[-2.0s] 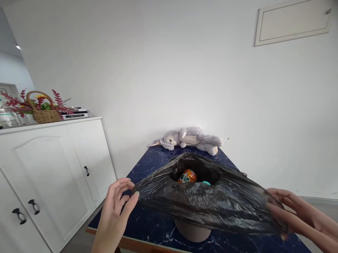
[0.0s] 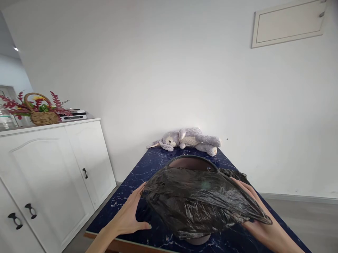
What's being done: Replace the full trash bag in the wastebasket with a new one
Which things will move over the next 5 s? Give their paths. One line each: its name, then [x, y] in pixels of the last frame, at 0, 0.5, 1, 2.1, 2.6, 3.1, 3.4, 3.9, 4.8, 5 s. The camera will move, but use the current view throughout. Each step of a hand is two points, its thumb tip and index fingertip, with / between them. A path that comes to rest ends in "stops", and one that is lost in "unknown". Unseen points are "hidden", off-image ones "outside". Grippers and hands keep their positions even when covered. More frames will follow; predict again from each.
full black trash bag: [198, 199] [203, 187] [197, 169] [180, 167] [185, 175] [191, 179] [200, 178] [197, 184] [194, 180] [194, 179]
left hand: [153, 224]/[148, 183] [170, 173]/[177, 166] [161, 151]/[171, 152] [174, 153]/[179, 163] [190, 175]/[199, 167] [200, 194]/[177, 157] [195, 181]/[195, 178] [187, 174]/[190, 185] [192, 154]/[195, 162] [187, 152]/[189, 157]
right hand: [235, 209]/[234, 180] [221, 184]/[211, 165] [232, 153]/[215, 149] [190, 161]/[199, 177] [181, 205]/[175, 191] [188, 155]/[181, 180] [188, 162]/[199, 181] [204, 170]/[195, 175] [213, 167]/[199, 167] [213, 170]/[199, 168]

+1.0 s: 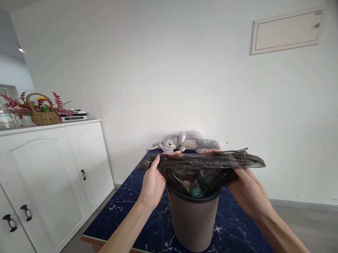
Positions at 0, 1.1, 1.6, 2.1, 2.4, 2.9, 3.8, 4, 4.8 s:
full black trash bag: [196, 172] [180, 169] [185, 178] [191, 182] [199, 182] [196, 187] [193, 183] [194, 183] [190, 183]
left hand: [161, 154]/[171, 155] [174, 156]/[179, 166] [190, 179]/[198, 171] [200, 198]/[177, 160] [195, 184]/[195, 181] [186, 177]/[189, 188] [192, 158]/[194, 166] [187, 155]/[189, 160] [180, 152]/[179, 153]
right hand: [231, 157]/[214, 152] [190, 165]/[198, 181] [181, 208]/[174, 194] [188, 158]/[181, 183] [188, 166]/[199, 185] [204, 174]/[195, 178] [212, 171]/[198, 170] [212, 174]/[199, 171] [208, 160]/[202, 170]

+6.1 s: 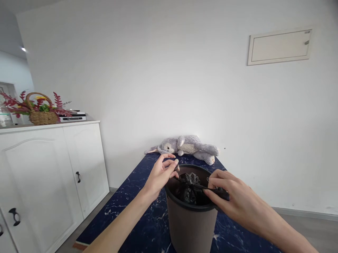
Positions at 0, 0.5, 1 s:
left hand: [181, 160]/[176, 158] [173, 163]/[169, 162] [153, 169]/[155, 171]
right hand: [206, 188]/[214, 199] [210, 181]/[214, 189] [196, 188]/[194, 194]

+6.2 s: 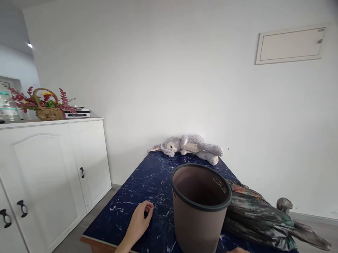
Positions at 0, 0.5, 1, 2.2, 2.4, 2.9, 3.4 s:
taupe plastic wastebasket: [200, 211] hidden hidden [153, 174] [150, 172] stops
left hand: [153, 207]/[154, 209] [153, 207]/[154, 210] [153, 206]/[155, 209] [150, 204]/[151, 204] [151, 205]/[152, 207] [146, 201]/[144, 197] [132, 177]/[134, 176]

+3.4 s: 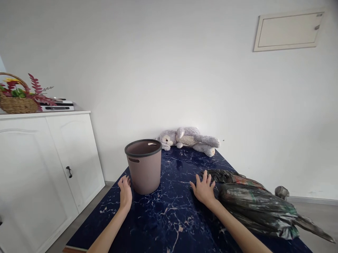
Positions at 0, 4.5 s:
empty black trash bag: [222, 176] outside
left hand: [123, 176]/[126, 174] [183, 242]/[183, 250]

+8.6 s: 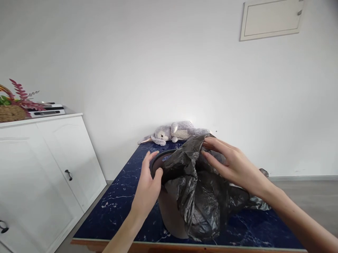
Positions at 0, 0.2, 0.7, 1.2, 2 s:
taupe plastic wastebasket: [170, 197] [179, 201] stops
empty black trash bag: [198, 190] [201, 193] [192, 176] [183, 170] [180, 190]
left hand: [159, 166]/[159, 153] [181, 180]/[196, 172] [160, 163]/[164, 171] [149, 160]/[159, 157] [155, 209]/[152, 214]
right hand: [204, 153]/[199, 145] [200, 156]/[194, 146] [194, 146]/[188, 143] [194, 145]/[186, 158] [207, 212]/[212, 218]

